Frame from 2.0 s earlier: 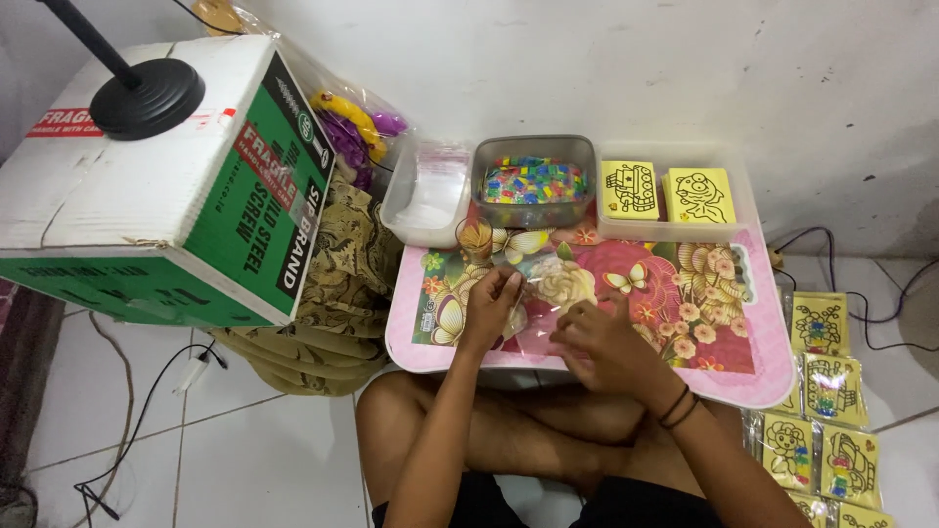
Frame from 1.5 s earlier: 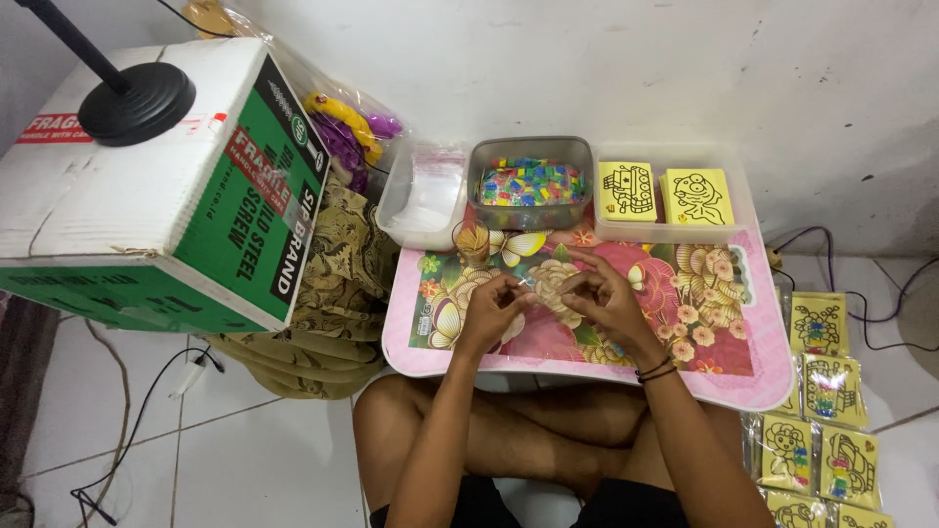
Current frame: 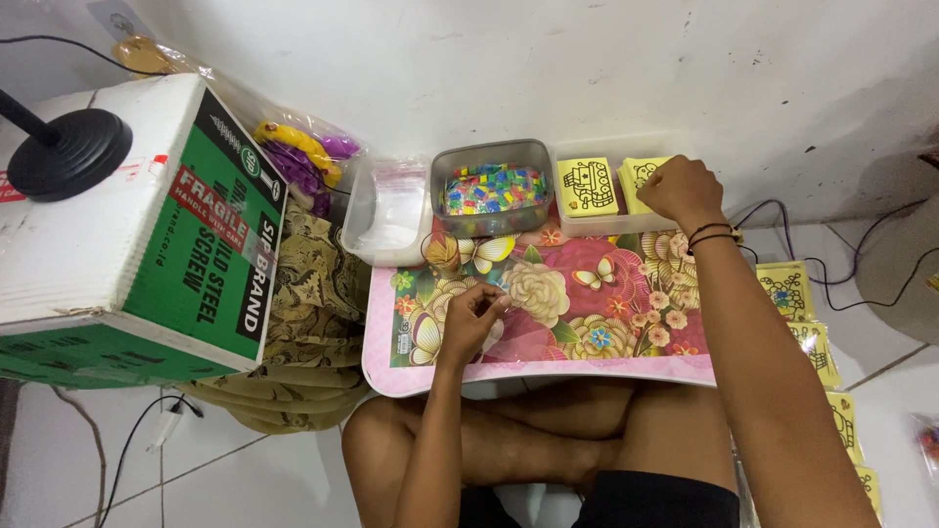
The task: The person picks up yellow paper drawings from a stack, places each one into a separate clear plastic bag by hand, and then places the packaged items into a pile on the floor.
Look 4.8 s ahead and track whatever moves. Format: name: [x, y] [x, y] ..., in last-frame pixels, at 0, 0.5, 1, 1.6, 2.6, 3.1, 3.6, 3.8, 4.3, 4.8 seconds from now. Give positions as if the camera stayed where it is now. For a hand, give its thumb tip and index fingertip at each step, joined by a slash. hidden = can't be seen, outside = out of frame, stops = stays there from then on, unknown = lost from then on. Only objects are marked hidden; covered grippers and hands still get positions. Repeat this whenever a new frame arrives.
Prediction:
yellow fish drawing card: [643, 180] [666, 177] [594, 247] [595, 240] [561, 288] [535, 316] [531, 327] [524, 337] [519, 338] [533, 287]
clear plastic bag: [522, 320] [517, 321] [518, 323] [515, 340] [528, 337] [529, 336] [529, 338] [526, 338] [526, 333] [546, 285]
left hand: [511, 297]/[507, 298] [509, 297]/[506, 297] [508, 298]/[507, 300] [513, 309]/[516, 313] [519, 311]/[522, 311] [519, 310]/[520, 313] [518, 309]/[516, 312] [518, 310]/[516, 313] [515, 305]/[514, 309] [503, 302]/[499, 287]
right hand: [650, 192]/[649, 190] [663, 166]/[654, 158] [620, 261]/[621, 248] [608, 263]/[645, 235] [586, 280]/[593, 254] [574, 288]/[562, 285] [560, 316]/[554, 291] [557, 317]/[548, 304] [560, 329]/[556, 316] [572, 291]/[575, 267]

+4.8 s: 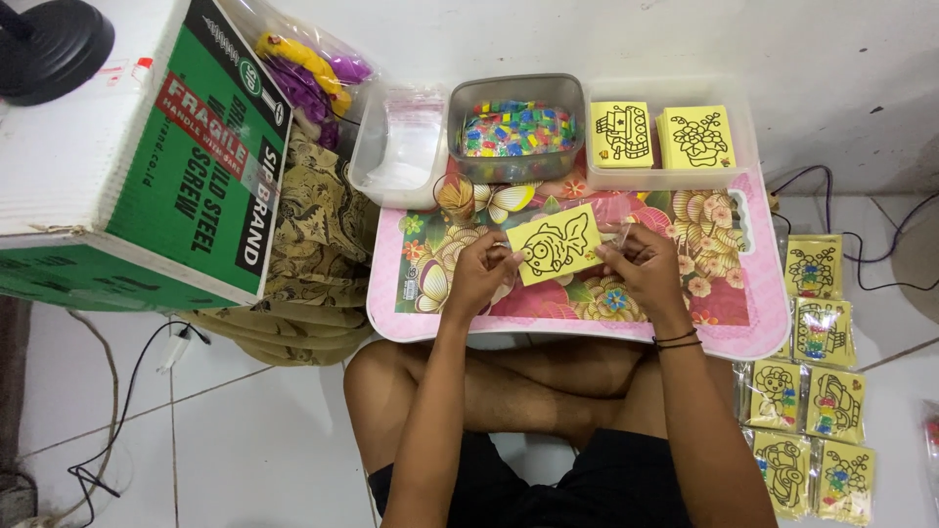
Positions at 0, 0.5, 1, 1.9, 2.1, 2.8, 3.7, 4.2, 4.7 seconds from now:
yellow fish drawing card: [556, 243] [541, 247] [537, 247] [537, 241] [539, 243] [532, 247] stops
clear plastic bag: [568, 242] [560, 244] [556, 242] [551, 239] [558, 241] [545, 246] [555, 242] stops
thin wooden stick: hidden hidden hidden hidden hidden [455, 192] [656, 173] [625, 231] [582, 236]
left hand: [521, 256]/[517, 240] [511, 250]/[512, 230] [511, 246]/[510, 226] [508, 237]/[514, 222] stops
right hand: [597, 250]/[602, 225] [591, 255]/[595, 239] [642, 183]/[639, 192] [497, 131]/[505, 125] [525, 133]/[528, 124] [479, 208]/[466, 204] [632, 171]/[637, 161] [639, 228]/[636, 220] [584, 244]/[581, 230]

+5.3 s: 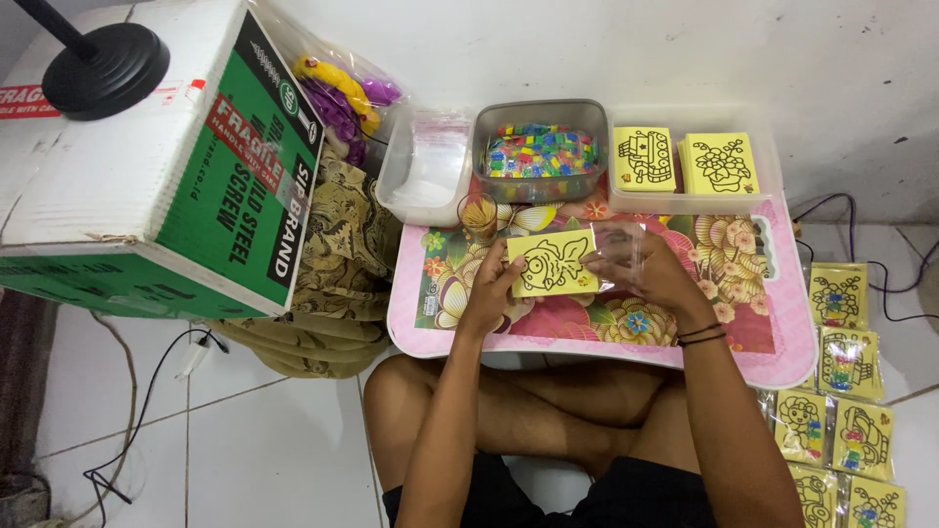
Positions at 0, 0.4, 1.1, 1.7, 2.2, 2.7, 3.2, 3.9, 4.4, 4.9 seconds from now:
small multicolored packet: hidden hidden hidden hidden [549, 163] [557, 139] [666, 205] [606, 249] [577, 257] [552, 263]
right hand: [585, 272]/[585, 259] [559, 275]/[557, 271] [592, 230]/[590, 232] [553, 151]/[548, 152] [546, 168]/[545, 167] [553, 141]/[552, 134] [667, 207]/[665, 190] [580, 252]/[599, 220] [564, 262]/[573, 241] [556, 259]/[558, 251]

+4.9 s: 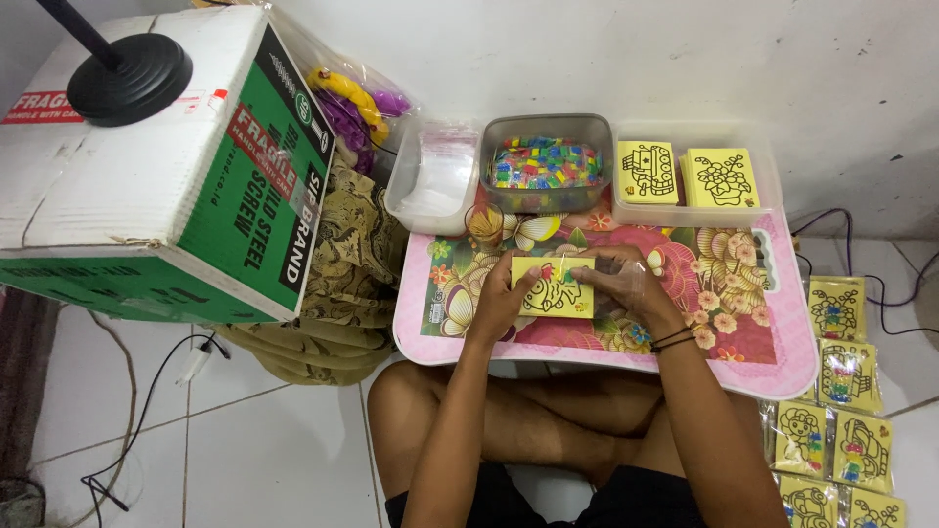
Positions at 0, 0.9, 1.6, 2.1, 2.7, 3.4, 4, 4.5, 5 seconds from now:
yellow fish drawing card: [553, 287] [553, 281] [573, 268] [564, 296] [570, 299] [569, 292] [580, 275] [583, 272] [670, 299]
clear plastic bag: [572, 286] [570, 278] [580, 255] [564, 281] [569, 293] [569, 290] [580, 275] [583, 272] [670, 299]
small multicolored packet: [559, 276] [536, 260] [560, 278] [564, 309] [572, 310] [571, 303] [583, 286] [585, 284] [670, 311]
left hand: [542, 266]/[541, 261] [532, 267]/[534, 253] [531, 270]/[539, 265] [528, 272]/[514, 238] [528, 271]/[533, 267] [536, 276]/[526, 262] [541, 281]/[544, 273] [538, 281]/[547, 275] [544, 281]/[552, 276]
right hand: [563, 271]/[564, 264] [574, 258]/[569, 256] [600, 254]/[653, 209] [583, 267]/[582, 243] [585, 261]/[589, 270] [589, 261]/[596, 236] [597, 252]/[594, 244] [599, 261]/[597, 242] [691, 290]/[705, 280]

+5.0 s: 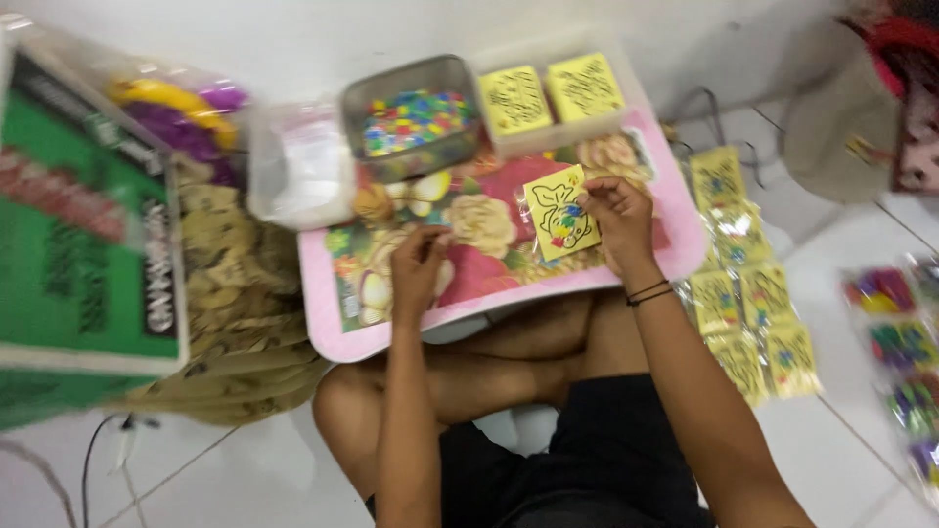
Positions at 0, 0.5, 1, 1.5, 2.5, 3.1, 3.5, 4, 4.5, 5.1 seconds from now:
yellow fish drawing card: [562, 213] [798, 261] [783, 352] stops
clear plastic bag: [562, 213] [798, 261] [783, 352] stops
small multicolored packet: [566, 224] [799, 272] [787, 366] hidden hidden hidden hidden hidden hidden hidden
right hand: [578, 198]/[587, 184] [816, 245]/[828, 232] [806, 340]/[801, 333] [795, 338]/[798, 338] [731, 344]/[747, 322] [731, 344]/[737, 323] [737, 339]/[745, 319] [732, 164]/[740, 138] [356, 170]/[328, 145] [267, 208]/[284, 200]

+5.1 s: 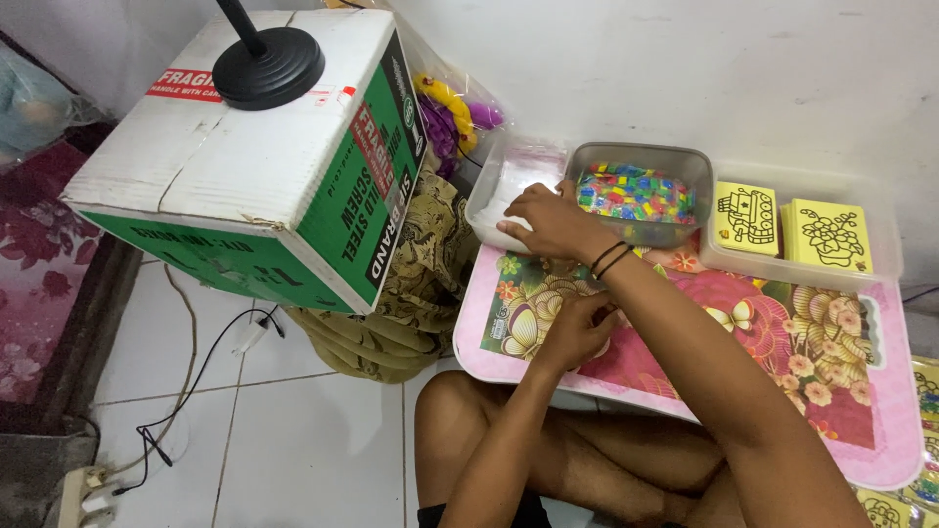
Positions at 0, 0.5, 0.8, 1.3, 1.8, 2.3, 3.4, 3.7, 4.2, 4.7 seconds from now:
clear plastic bag: [511, 205] [653, 246] [672, 321] [644, 354] [645, 340] [644, 353] [641, 360] [635, 359] [643, 360] [644, 363]
left hand: [620, 313]/[622, 315] [605, 293]/[635, 301] [612, 318]/[634, 312] [617, 309]/[622, 311] [629, 313]/[635, 316] [640, 325]/[643, 327] [641, 326]/[637, 331] [641, 325]/[636, 329] [637, 330]/[627, 330] [643, 334]/[633, 331]
right hand: [497, 221]/[505, 219] [692, 262]/[683, 232] [697, 374]/[708, 329] [675, 413]/[670, 392] [676, 323]/[684, 286] [680, 318]/[688, 314] [677, 323]/[684, 328] [687, 316]/[684, 324] [735, 325]/[779, 291] [737, 323]/[751, 292]

